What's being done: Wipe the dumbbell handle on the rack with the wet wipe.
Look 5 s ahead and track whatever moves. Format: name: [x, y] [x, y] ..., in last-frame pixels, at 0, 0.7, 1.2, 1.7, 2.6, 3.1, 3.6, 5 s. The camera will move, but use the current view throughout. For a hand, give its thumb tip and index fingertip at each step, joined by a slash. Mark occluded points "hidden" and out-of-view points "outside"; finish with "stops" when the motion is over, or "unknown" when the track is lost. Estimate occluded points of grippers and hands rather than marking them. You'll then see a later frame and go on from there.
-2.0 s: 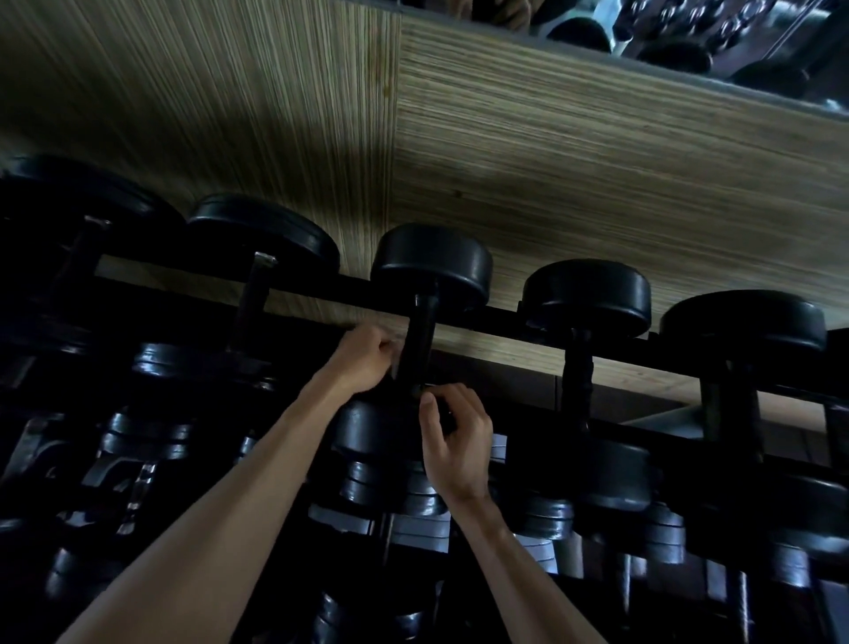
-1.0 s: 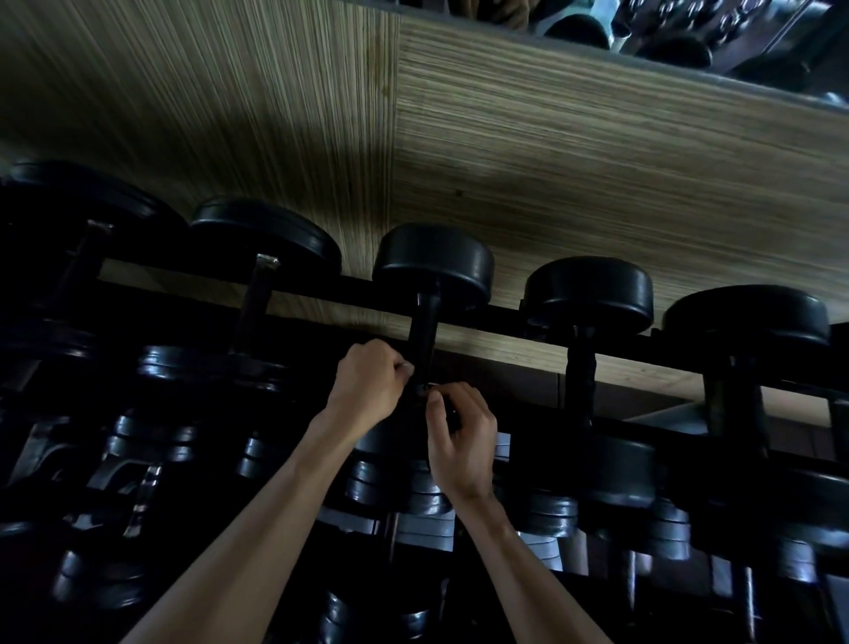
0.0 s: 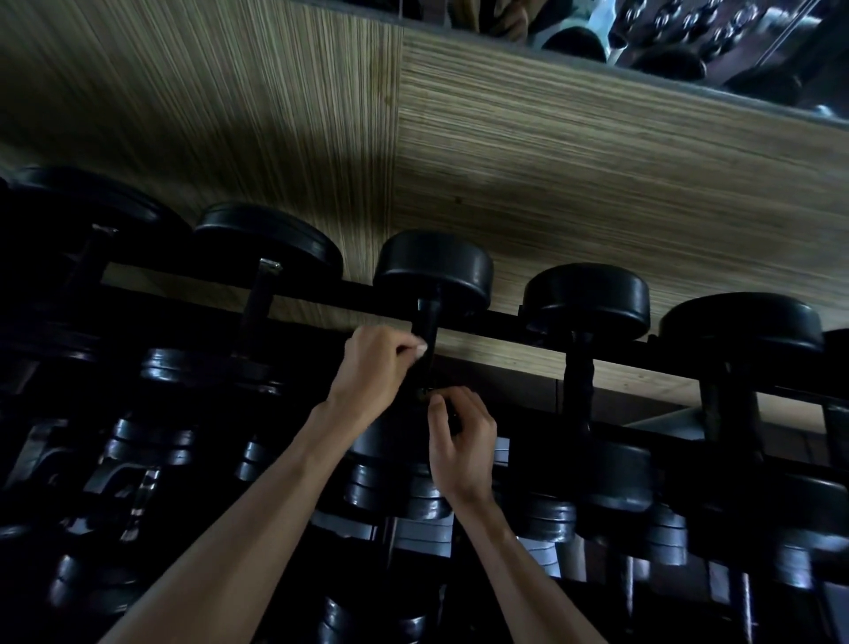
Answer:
small white wet wipe: [421, 349] [418, 380] [315, 376] [286, 308] [279, 290] [267, 307] [262, 331] [245, 304]
left hand: [424, 349]/[426, 342] [413, 382]/[421, 376] [237, 351]/[249, 339] [178, 314]/[211, 320] [195, 323]/[214, 339] [196, 325]/[213, 341] [197, 326]/[202, 356] [161, 338]/[195, 352]
right hand: [439, 395]/[424, 404] [419, 395]/[420, 379] [321, 365]/[319, 372] [296, 292]/[294, 317] [269, 287]/[270, 292] [261, 307]/[257, 326] [256, 323]/[250, 334] [240, 295]/[239, 309]

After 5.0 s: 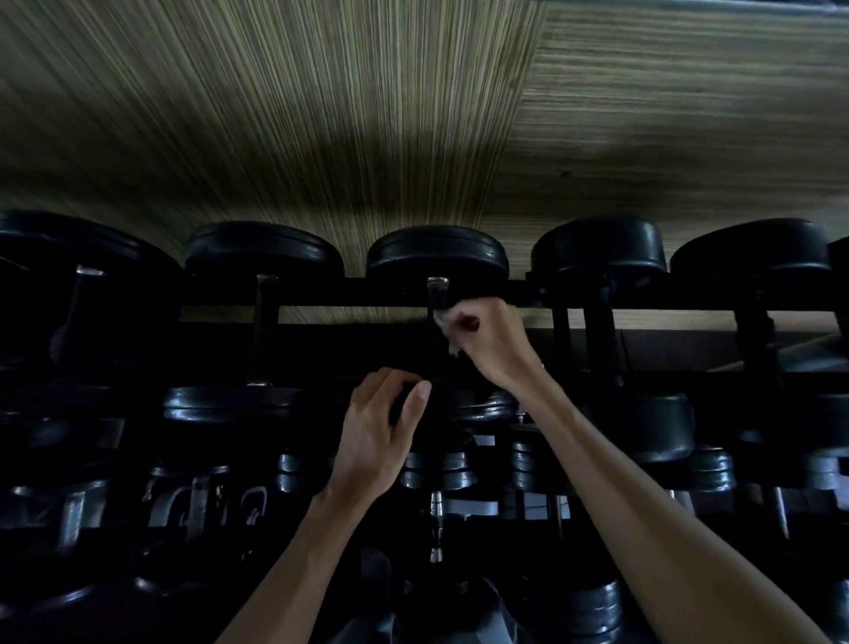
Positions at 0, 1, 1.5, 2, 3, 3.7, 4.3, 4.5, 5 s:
small white wet wipe: [447, 329] [444, 349] [442, 355] [435, 342] [418, 345] [418, 366] [424, 350] [428, 324] [441, 333]
left hand: [420, 383]/[427, 387] [418, 377]/[421, 390] [440, 360]/[432, 329] [426, 329]/[425, 328] [417, 336]/[433, 341] [418, 354]/[429, 365] [428, 335]/[428, 347] [432, 315]/[434, 319] [443, 336]/[448, 337]
right hand: [440, 321]/[441, 335] [439, 350]/[447, 357] [449, 356]/[443, 350] [466, 345]/[463, 323] [470, 355]/[470, 384] [474, 357]/[471, 383] stops

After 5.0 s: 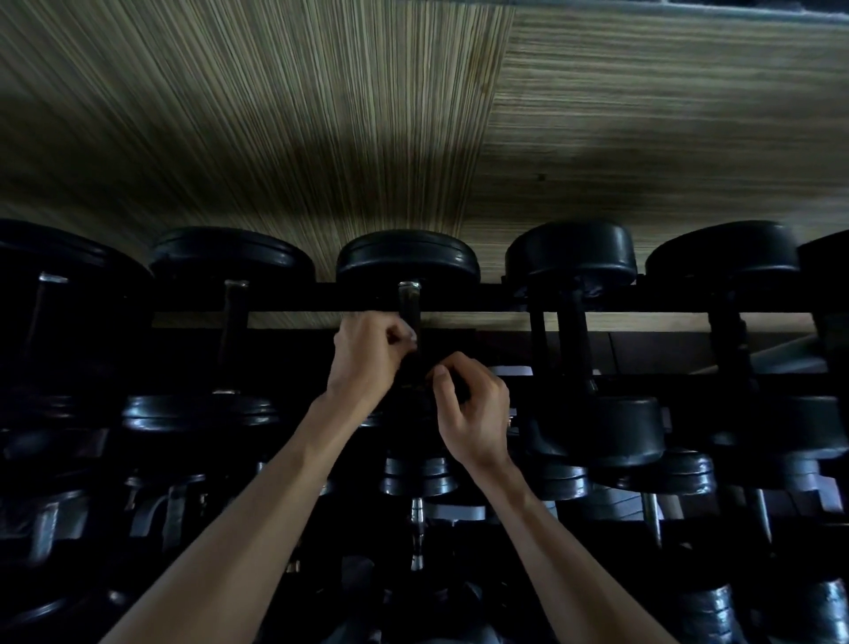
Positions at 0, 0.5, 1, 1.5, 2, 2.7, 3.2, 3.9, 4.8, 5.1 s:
small white wet wipe: [410, 339] [411, 364] [412, 368] [405, 307] [408, 354] [419, 299] [414, 303] [417, 311] [417, 348] [398, 355]
left hand: [412, 342]/[416, 343] [417, 370]/[410, 368] [417, 370]/[415, 370] [417, 321]/[414, 322] [418, 358]/[421, 355] [362, 344]/[389, 358] [362, 356]/[390, 362] [362, 368]/[390, 379] [368, 366]/[389, 390] [383, 361]/[369, 330]
right hand: [444, 365]/[436, 385] [445, 367]/[436, 386] [444, 366]/[446, 393] [445, 366]/[441, 389] [423, 375]/[408, 344] [426, 303]/[425, 310] [418, 318]/[411, 308] [414, 313]/[412, 314] [416, 349]/[418, 352] [400, 343]/[404, 340]

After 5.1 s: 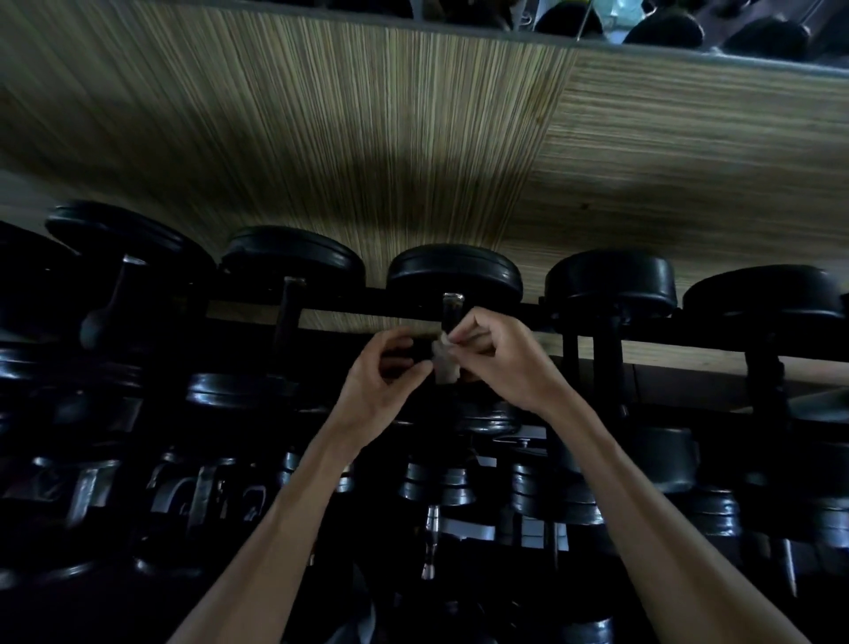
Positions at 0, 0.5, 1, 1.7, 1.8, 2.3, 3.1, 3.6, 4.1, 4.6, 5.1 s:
small white wet wipe: [444, 360] [241, 328] [269, 298] [270, 299] [269, 304] [266, 343] [276, 305] [272, 317] [279, 281] [277, 329] [310, 299]
left hand: [428, 364]/[416, 334] [247, 305]/[243, 302] [271, 291]/[273, 311] [283, 289]/[285, 288] [282, 298]/[288, 296] [275, 335]/[276, 354] [283, 307]/[279, 312] [282, 318]/[275, 322] [284, 279]/[282, 283] [282, 326]/[280, 327] [233, 317]/[250, 329]
right hand: [447, 349]/[451, 346] [288, 346]/[289, 334] [278, 351]/[266, 365] [281, 357]/[274, 369] [278, 356]/[277, 378] [279, 356]/[283, 385] [276, 357]/[280, 386] [276, 356]/[282, 386] [277, 356]/[281, 385] [288, 352]/[293, 313] [312, 299]/[311, 302]

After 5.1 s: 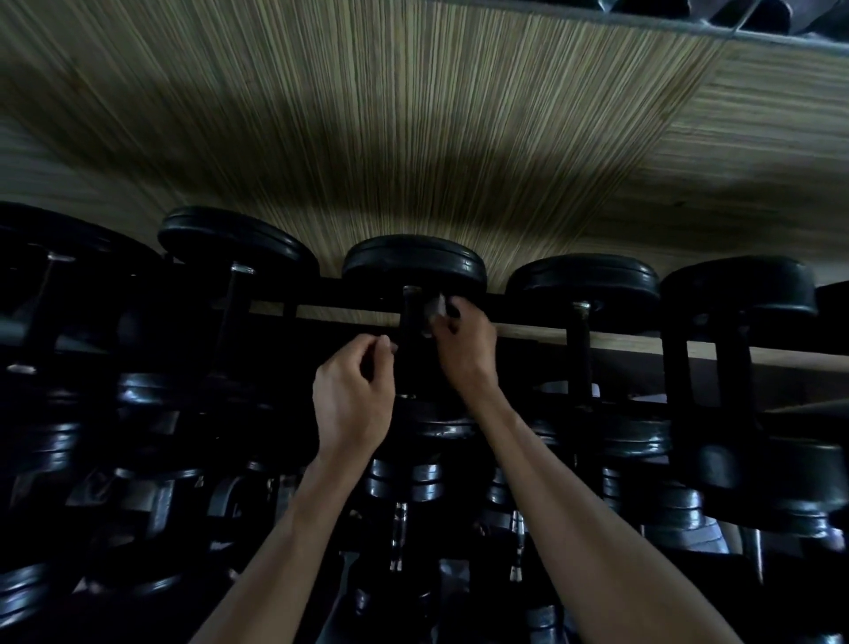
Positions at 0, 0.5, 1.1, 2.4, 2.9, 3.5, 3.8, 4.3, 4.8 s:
small white wet wipe: [435, 311] [425, 299] [417, 339] [411, 346] [396, 378] [192, 337] [170, 312] [212, 321] [206, 337]
left hand: [383, 337]/[396, 348] [376, 341]/[389, 360] [369, 348]/[385, 373] [365, 348]/[383, 372] [396, 380]/[378, 341] [185, 336]/[185, 353] [179, 307]/[149, 340] [218, 316]/[227, 325] [216, 338]/[235, 345]
right hand: [437, 311]/[435, 313] [426, 297]/[421, 309] [415, 344]/[415, 352] [412, 359]/[409, 359] [408, 374]/[407, 370] [279, 383]/[270, 381] [182, 356]/[174, 388] [203, 352]/[208, 369] [200, 352]/[209, 385]

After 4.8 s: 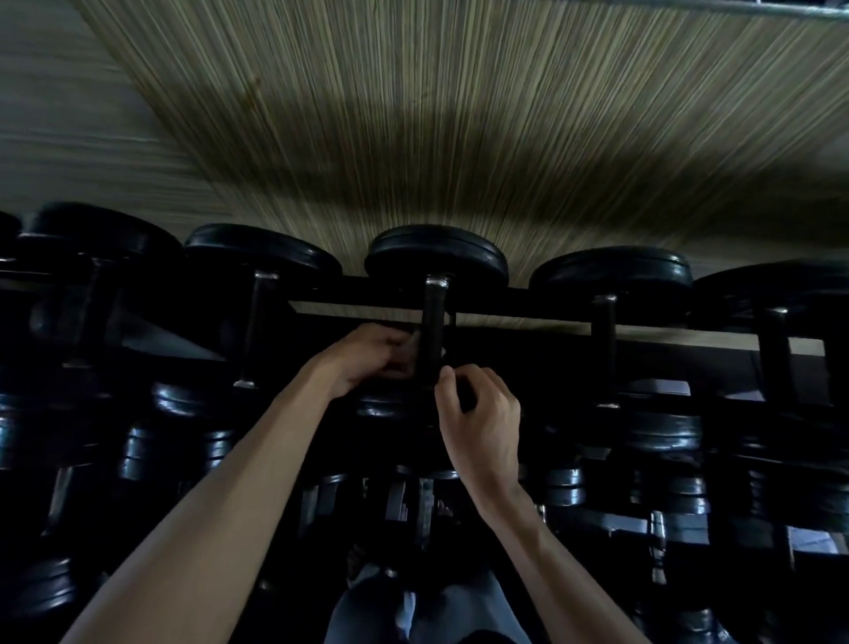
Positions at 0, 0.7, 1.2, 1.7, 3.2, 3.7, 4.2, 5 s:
small white wet wipe: [410, 351] [421, 299] [423, 317] [431, 292] [437, 358] [456, 304] [453, 296] [447, 299]
left hand: [422, 352]/[436, 357] [424, 308]/[427, 306] [431, 319]/[427, 325] [437, 292]/[436, 296] [449, 360]/[445, 354] [401, 341]/[418, 358] [395, 351]/[414, 370] [395, 353]/[417, 370]
right hand: [450, 369]/[446, 400] [449, 371]/[445, 402] [448, 370]/[450, 405] [448, 370]/[449, 402] [443, 374]/[436, 341] [457, 307]/[456, 323] [456, 297]/[449, 317] [448, 297]/[441, 312]

